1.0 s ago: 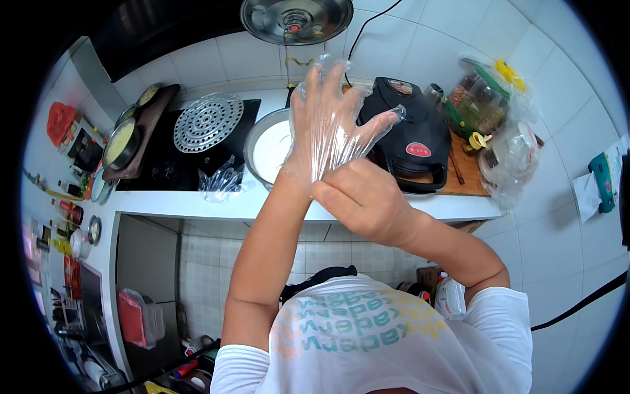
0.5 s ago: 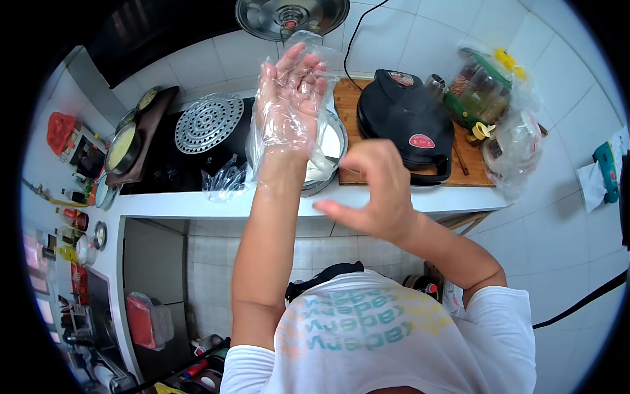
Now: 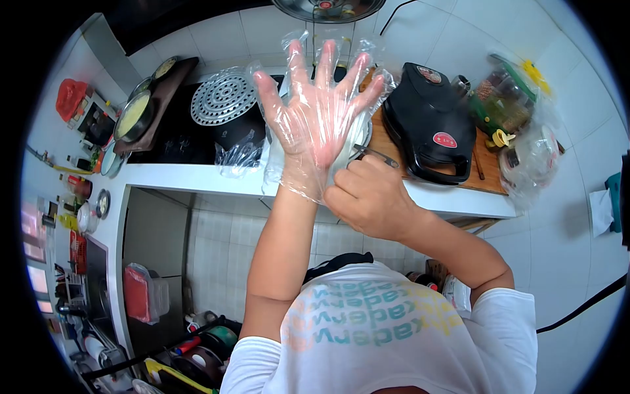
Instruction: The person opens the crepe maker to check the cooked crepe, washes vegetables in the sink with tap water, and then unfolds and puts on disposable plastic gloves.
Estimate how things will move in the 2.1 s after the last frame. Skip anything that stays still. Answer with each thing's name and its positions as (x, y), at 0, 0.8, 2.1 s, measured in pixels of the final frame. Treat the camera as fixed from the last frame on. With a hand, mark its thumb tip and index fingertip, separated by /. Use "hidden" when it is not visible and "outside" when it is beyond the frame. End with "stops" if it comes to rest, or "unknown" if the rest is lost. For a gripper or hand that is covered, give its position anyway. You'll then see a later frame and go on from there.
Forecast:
clear disposable plastic glove: (239, 158) (239, 158) (363, 189)
left hand: (257, 75)/(306, 38) (227, 167)/(208, 172) (299, 170)/(317, 161)
right hand: (339, 200)/(347, 199) (400, 289)/(407, 288) (386, 163)/(360, 179)

